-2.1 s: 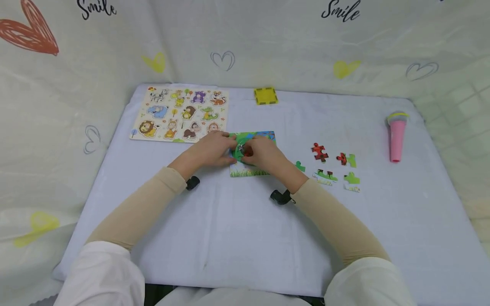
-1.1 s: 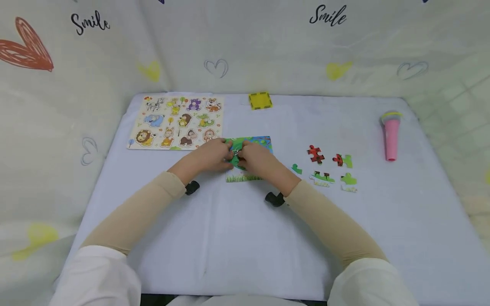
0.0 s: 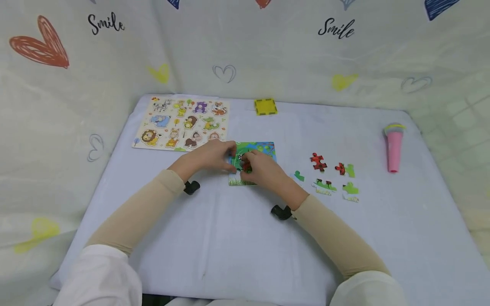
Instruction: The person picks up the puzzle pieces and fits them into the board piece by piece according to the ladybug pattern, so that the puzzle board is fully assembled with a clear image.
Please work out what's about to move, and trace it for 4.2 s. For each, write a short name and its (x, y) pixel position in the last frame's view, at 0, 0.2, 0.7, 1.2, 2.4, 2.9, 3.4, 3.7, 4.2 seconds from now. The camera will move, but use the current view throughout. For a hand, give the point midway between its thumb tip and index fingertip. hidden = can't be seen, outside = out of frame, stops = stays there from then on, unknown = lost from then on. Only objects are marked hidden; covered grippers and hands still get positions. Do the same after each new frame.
right hand: (248, 170) (248, 167) (247, 165) (246, 166) (247, 165) (296, 150) (326, 163) stops

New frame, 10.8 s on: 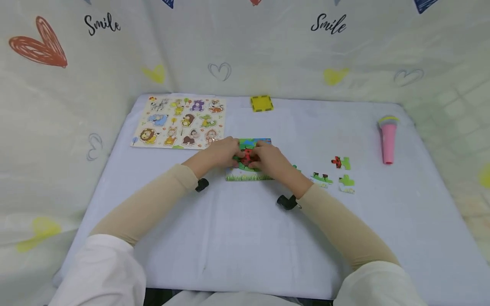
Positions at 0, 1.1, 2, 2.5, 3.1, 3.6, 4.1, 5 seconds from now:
red and light green jigsaw piece: (341, 162) (341, 162) (341, 162) (342, 163) (341, 161) (318, 152) (283, 152) (265, 156)
left hand: (248, 162) (238, 164) (250, 160) (254, 158) (257, 158) (257, 157) (257, 157) (243, 164)
right hand: (256, 164) (256, 163) (282, 157) (348, 165) (345, 164) (320, 155) (288, 154) (268, 160)

